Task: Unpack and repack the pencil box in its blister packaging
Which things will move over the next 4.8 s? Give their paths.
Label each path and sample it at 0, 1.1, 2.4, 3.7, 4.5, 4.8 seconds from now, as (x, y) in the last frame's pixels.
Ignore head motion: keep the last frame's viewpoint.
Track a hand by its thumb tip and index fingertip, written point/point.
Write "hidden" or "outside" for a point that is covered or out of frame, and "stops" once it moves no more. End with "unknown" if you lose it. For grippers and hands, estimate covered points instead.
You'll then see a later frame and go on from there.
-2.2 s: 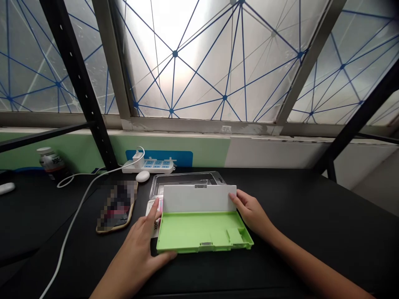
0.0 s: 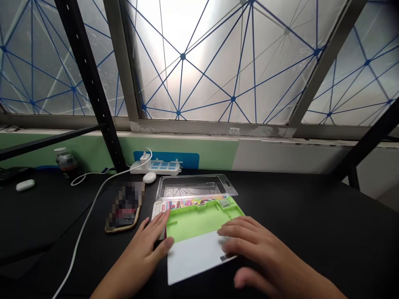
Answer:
colorful green cartoon pencil box: (203, 233) (201, 219) (194, 186) (184, 188) (184, 193) (185, 193)
printed cardboard backing card: (187, 203) (187, 203) (187, 203) (224, 207) (248, 192) (252, 194)
clear plastic blister tray: (195, 186) (195, 186) (195, 186) (187, 185) (187, 192) (187, 193)
left hand: (168, 235)/(171, 211) (171, 234)/(162, 204) (200, 184)/(195, 178) (192, 190)/(188, 180) (194, 196)/(191, 185) (195, 196)/(192, 185)
right hand: (231, 276)/(220, 251) (238, 234)/(232, 206) (203, 219)/(198, 208) (220, 198)/(227, 199) (227, 189)/(228, 186) (230, 187)/(233, 189)

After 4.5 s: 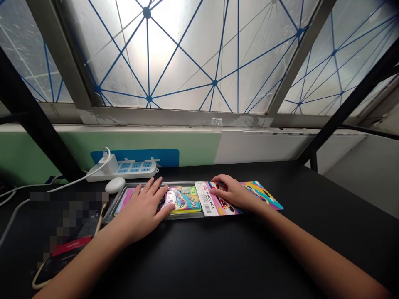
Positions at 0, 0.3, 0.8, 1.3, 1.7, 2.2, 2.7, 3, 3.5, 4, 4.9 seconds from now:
colorful green cartoon pencil box: (161, 201) (162, 202) (166, 202) (177, 206) (177, 206) (148, 209) (163, 203) (172, 198) (187, 191) (177, 198) (185, 202)
printed cardboard backing card: (237, 198) (241, 199) (241, 200) (242, 204) (240, 203) (209, 203) (190, 202) (191, 203) (189, 201) (183, 217) (185, 180)
clear plastic blister tray: (163, 202) (164, 203) (167, 202) (175, 207) (181, 207) (147, 210) (163, 203) (173, 198) (188, 192) (180, 199) (187, 203)
left hand: (173, 204)/(170, 188) (174, 205)/(170, 189) (175, 205)/(171, 189) (182, 202)/(185, 194) (148, 172)/(156, 176) (127, 169)/(151, 174) (171, 194)/(167, 181) (176, 201)/(169, 186) (169, 200)/(172, 198) (176, 211)/(170, 190) (175, 214)/(186, 186)
right hand: (211, 189)/(212, 184) (214, 186)/(218, 186) (213, 186)/(217, 186) (212, 189)/(215, 190) (217, 188)/(218, 187) (178, 191)/(181, 179) (180, 186)/(181, 180) (204, 188)/(203, 182) (206, 196)/(206, 196) (197, 218)/(200, 217) (205, 193)/(205, 183)

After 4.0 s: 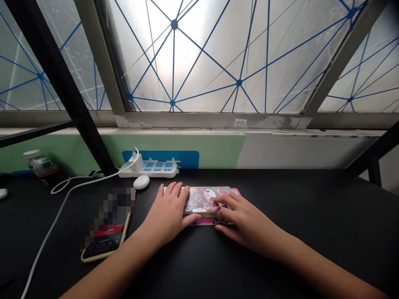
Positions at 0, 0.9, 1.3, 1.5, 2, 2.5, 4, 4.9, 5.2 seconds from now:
colorful green cartoon pencil box: (199, 201) (209, 206) (215, 209) (213, 210) (206, 211) hidden hidden hidden hidden
printed cardboard backing card: (204, 221) (207, 184) (212, 185) (210, 185) (199, 197) (202, 198) (204, 199) (213, 201) (215, 201)
clear plastic blister tray: (201, 203) (210, 207) (215, 209) (213, 210) hidden hidden hidden hidden hidden
left hand: (197, 214)/(191, 192) (196, 217)/(209, 190) (202, 220)/(210, 189) (209, 223)/(206, 184) (199, 213)/(199, 205) (204, 216)/(194, 187) (196, 220)/(190, 182) (201, 225)/(194, 187) (193, 227)/(194, 186)
right hand: (220, 224)/(222, 224) (229, 198)/(228, 188) (236, 204)/(230, 187) (232, 209)/(230, 185) (224, 213)/(216, 204) (216, 232)/(205, 201) (189, 247)/(178, 205) (208, 245)/(194, 208) (204, 243)/(193, 209)

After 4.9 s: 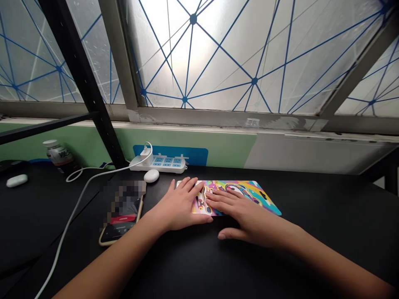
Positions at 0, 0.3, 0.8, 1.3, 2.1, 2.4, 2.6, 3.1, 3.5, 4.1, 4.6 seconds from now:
colorful green cartoon pencil box: hidden hidden hidden hidden (188, 190) (180, 190) (188, 191) (185, 190) (184, 187) (194, 189) (198, 190)
printed cardboard backing card: (224, 198) (226, 198) (225, 198) (227, 197) (246, 199) (244, 200) (255, 199) (266, 194) (268, 186) (210, 225) (208, 224)
clear plastic blister tray: hidden hidden hidden hidden (188, 192) (180, 191) (188, 191) (186, 191) (186, 188) (197, 189) (201, 189)
left hand: (213, 220)/(205, 183) (204, 221)/(204, 182) (188, 186)/(182, 170) (182, 182)/(184, 176) (182, 188)/(182, 179) (207, 200)/(202, 183) (207, 200)/(199, 182) (192, 190)/(188, 183) (188, 184)/(188, 182) (196, 192)/(197, 182) (200, 192)/(201, 182)
right hand: (220, 239)/(205, 203) (215, 237)/(204, 205) (215, 232)/(204, 202) (207, 226)/(198, 199) (213, 221)/(211, 198) (212, 218)/(204, 193) (225, 218)/(215, 194) (246, 200)/(230, 196) (264, 202)/(240, 190) (178, 255)/(176, 234) (173, 244)/(178, 234)

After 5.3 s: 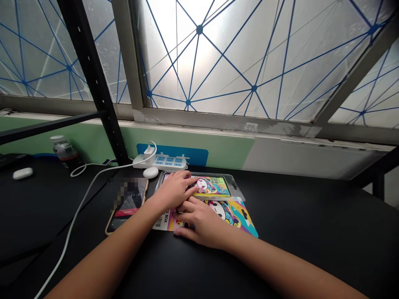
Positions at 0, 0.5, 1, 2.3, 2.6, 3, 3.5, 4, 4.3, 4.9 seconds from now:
colorful green cartoon pencil box: (196, 186) (198, 186) (197, 185) (199, 185) (197, 183) (211, 204) (206, 222) (215, 230) (216, 230) (213, 224)
printed cardboard backing card: (204, 217) (214, 218) (202, 220) stops
left hand: (197, 188)/(199, 179) (197, 188)/(199, 179) (197, 188)/(199, 180) (196, 186)/(197, 174) (188, 183)/(184, 168) (184, 205)/(192, 195) (173, 237)/(171, 202) (178, 249)/(166, 195) (179, 240)/(168, 197) (177, 227)/(177, 212)
right hand: (174, 233)/(174, 224) (175, 236)/(179, 224) (215, 186)/(218, 186) (215, 194)/(217, 178) (217, 192)/(218, 180) (245, 213)/(240, 206) (234, 247)/(231, 215) (253, 201)/(247, 212) (260, 210)/(249, 213) (243, 219)/(239, 217)

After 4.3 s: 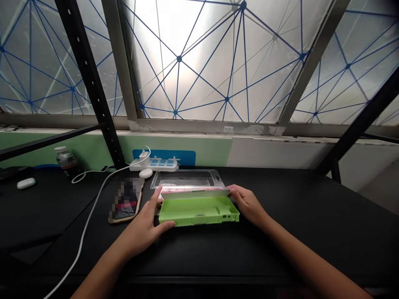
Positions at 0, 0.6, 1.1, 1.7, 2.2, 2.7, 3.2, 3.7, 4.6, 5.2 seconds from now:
colorful green cartoon pencil box: (198, 208) (197, 206) (195, 209) (188, 204) (188, 200) (189, 209) (192, 202) (193, 179) (187, 178) (184, 175)
printed cardboard backing card: (184, 190) (184, 190) (184, 190) (184, 190) (184, 190) (184, 190) (184, 190) (184, 190) (184, 190) (197, 181)
left hand: (170, 218)/(161, 188) (168, 209)/(169, 200) (171, 216)/(165, 190) (168, 216)/(158, 184) (166, 208)/(158, 184) (165, 210)/(160, 193) (151, 198)/(156, 190) (175, 190)/(168, 169) (189, 182)/(181, 172) (193, 176)/(188, 170)
right hand: (230, 190)/(225, 195) (219, 199)/(219, 201) (218, 198)/(224, 200) (188, 193)/(193, 195) (189, 185)/(191, 188) (218, 251)/(210, 216) (224, 207)/(222, 194) (219, 192)/(220, 173) (210, 189)/(205, 177) (204, 229)/(194, 203)

